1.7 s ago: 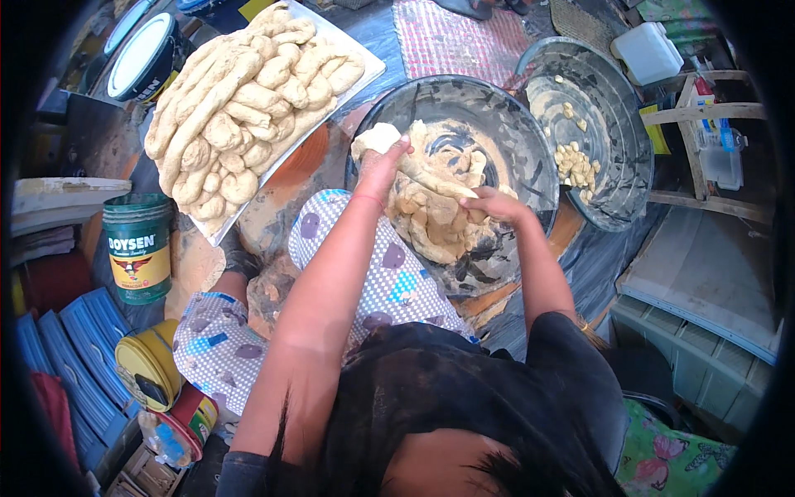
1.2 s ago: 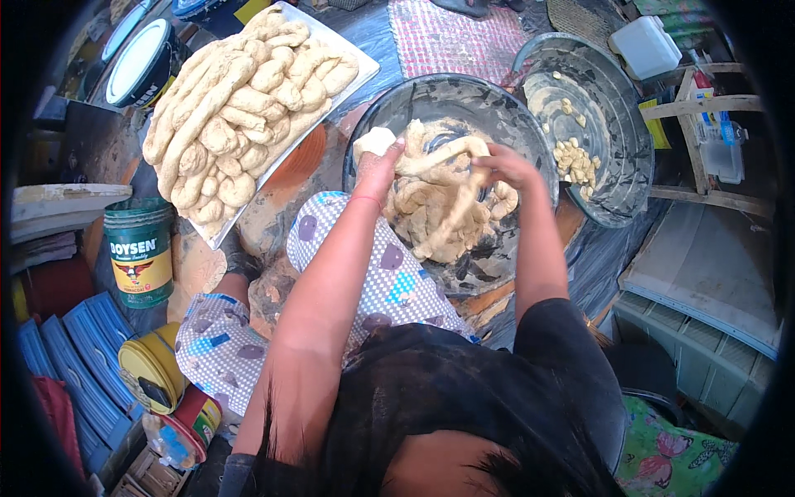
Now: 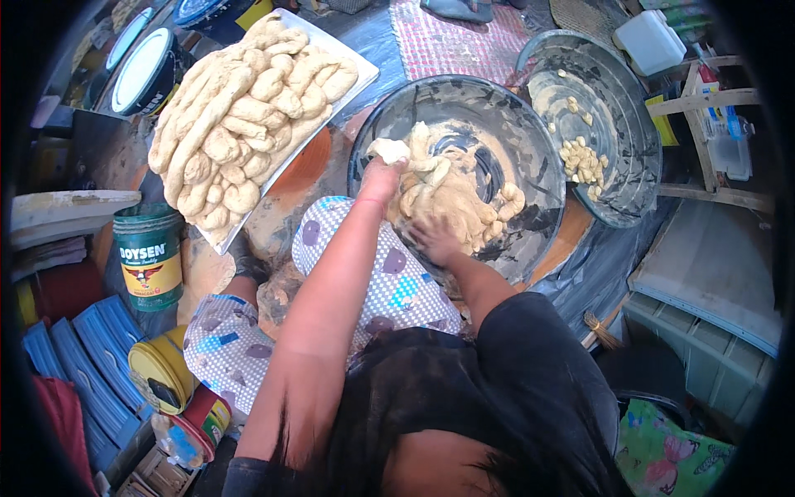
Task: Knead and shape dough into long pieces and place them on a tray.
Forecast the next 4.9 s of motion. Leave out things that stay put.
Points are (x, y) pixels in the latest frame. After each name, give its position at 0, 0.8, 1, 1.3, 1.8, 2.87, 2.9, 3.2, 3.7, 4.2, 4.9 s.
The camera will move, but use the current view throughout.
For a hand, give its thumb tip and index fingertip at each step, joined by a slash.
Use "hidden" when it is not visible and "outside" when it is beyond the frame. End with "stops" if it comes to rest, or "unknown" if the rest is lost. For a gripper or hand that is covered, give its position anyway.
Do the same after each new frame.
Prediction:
long dough rope: (432, 181) (437, 192) (459, 175) (452, 194) (420, 197) (430, 189) (427, 189) (417, 182) (427, 190) (422, 192) (504, 198)
left hand: (403, 157)/(394, 152) (409, 150)/(414, 149) (422, 171)/(414, 159) (419, 163)/(413, 157) (404, 151)/(403, 158) (407, 151)/(405, 161) (406, 151)/(403, 160) (410, 149)/(407, 157) (411, 147)/(410, 154) (420, 150)/(417, 148) (524, 245)/(528, 213)
right hand: (414, 244)/(413, 222) (454, 216)/(450, 222) (484, 208)/(478, 205) (476, 206)/(475, 204) (401, 229)/(407, 208) (451, 168)/(443, 158) (455, 162)/(450, 152) (406, 213)/(420, 193) (433, 241)/(431, 234) (417, 205)/(412, 197) (530, 190)/(524, 140)

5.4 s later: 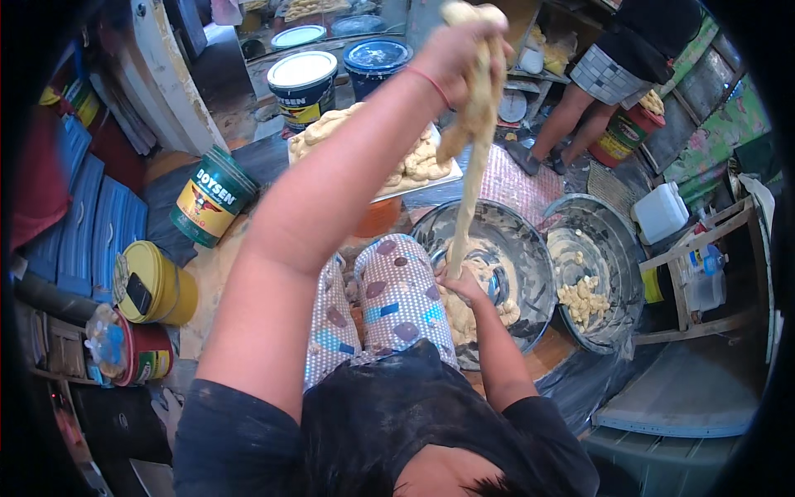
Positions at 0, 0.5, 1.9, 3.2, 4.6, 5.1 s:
long dough rope: (478, 143) (353, 80) (361, 137) (365, 130) (367, 125) (367, 124)
left hand: (498, 25)/(503, 40) outside (358, 181)/(353, 175) (347, 114)/(352, 110) (358, 112)/(342, 100) (357, 111)/(341, 102)
right hand: (439, 275)/(442, 273) (413, 108)/(405, 116) (351, 126)/(357, 118) (369, 164)/(375, 150) (350, 163)/(373, 133) (351, 155)/(372, 134)

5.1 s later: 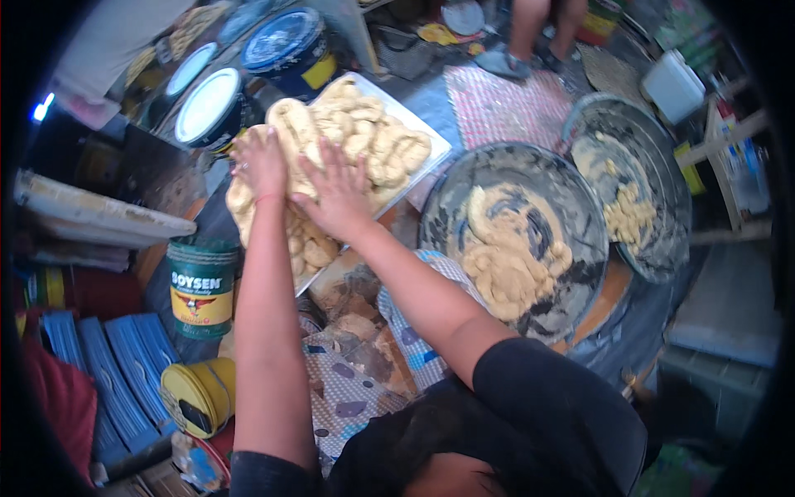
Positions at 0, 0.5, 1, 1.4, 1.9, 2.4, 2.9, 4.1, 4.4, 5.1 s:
long dough rope: (293, 139) (290, 156) stops
small dough lump: hidden hidden hidden (518, 282) (503, 246) (418, 204) (248, 173) (244, 184) (244, 184) hidden
short dough log: (560, 258) (560, 258) (560, 258) (560, 258) (560, 258) (560, 258) (560, 256) (499, 262) (477, 229) (242, 200)
left hand: (273, 129)/(252, 127) (464, 219)/(440, 187) (468, 258)/(452, 233) (469, 256)/(455, 242) (483, 249)/(463, 226) (406, 205)/(394, 189) (266, 176)/(253, 183) (488, 282)/(490, 231) (451, 271)/(442, 248) (239, 173)/(234, 149)
right hand: (293, 197)/(304, 152) (497, 197)/(504, 184) (526, 285)/(535, 270) (519, 283)/(522, 278) (510, 234)/(502, 221) (495, 222)/(493, 205) (530, 243)/(536, 232) (509, 257)/(500, 241) (504, 210)/(483, 186) (290, 222)/(270, 207)

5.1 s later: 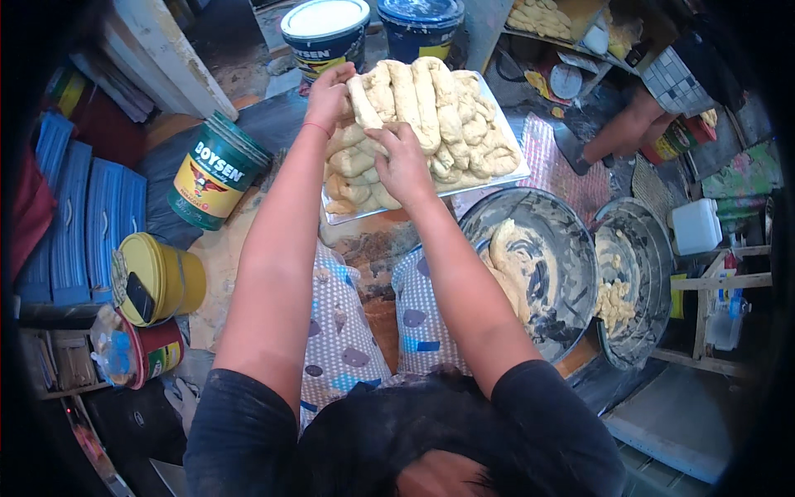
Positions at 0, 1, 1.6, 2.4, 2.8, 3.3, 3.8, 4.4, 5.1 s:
short dough log: (364, 106) (362, 114) (361, 122) (368, 99) (369, 109) (380, 103) (378, 112) (390, 113) (389, 119)
left hand: (347, 87)/(355, 65) (369, 147)/(355, 134) (337, 111)/(329, 108) (354, 60)/(353, 54) (365, 69)/(356, 56) (377, 57)/(377, 58) (389, 72)/(370, 49) (404, 85)/(392, 64) unknown
right hand: (380, 153)/(373, 129) (372, 151)/(383, 125) (361, 189)/(366, 180) (387, 136)/(395, 121) (377, 158)/(378, 147) (377, 150)/(381, 139) (375, 155)/(379, 145) (372, 160)/(378, 146) (370, 160)/(377, 148)

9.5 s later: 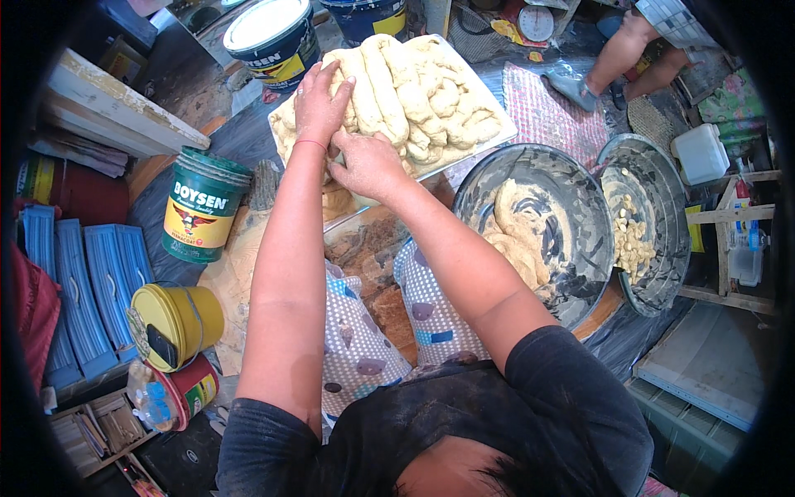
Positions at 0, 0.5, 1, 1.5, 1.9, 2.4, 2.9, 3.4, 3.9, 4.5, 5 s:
medium dough rope: hidden hidden (539, 255) (532, 256) (523, 244) (580, 269) (606, 240) (529, 244) (504, 253) (473, 492) outside
left hand: (352, 78)/(337, 60) (345, 73)/(320, 53) (508, 185)/(498, 148) (504, 226)/(490, 213) (499, 228)/(484, 219) (498, 226)/(484, 216) (507, 225)/(493, 214) (497, 229)/(483, 219) (495, 223)/(480, 211) (572, 213)/(557, 203) outside/(203, 487)
right hand: (338, 164)/(340, 153) (336, 165)/(339, 148) (522, 178)/(523, 177) (516, 250)/(536, 243) (511, 232)/(521, 223) (623, 272)/(620, 266) (597, 232)/(605, 226) (485, 269)/(486, 244) (496, 261)/(494, 258) (575, 197)/(554, 156) (338, 386)/(312, 375)

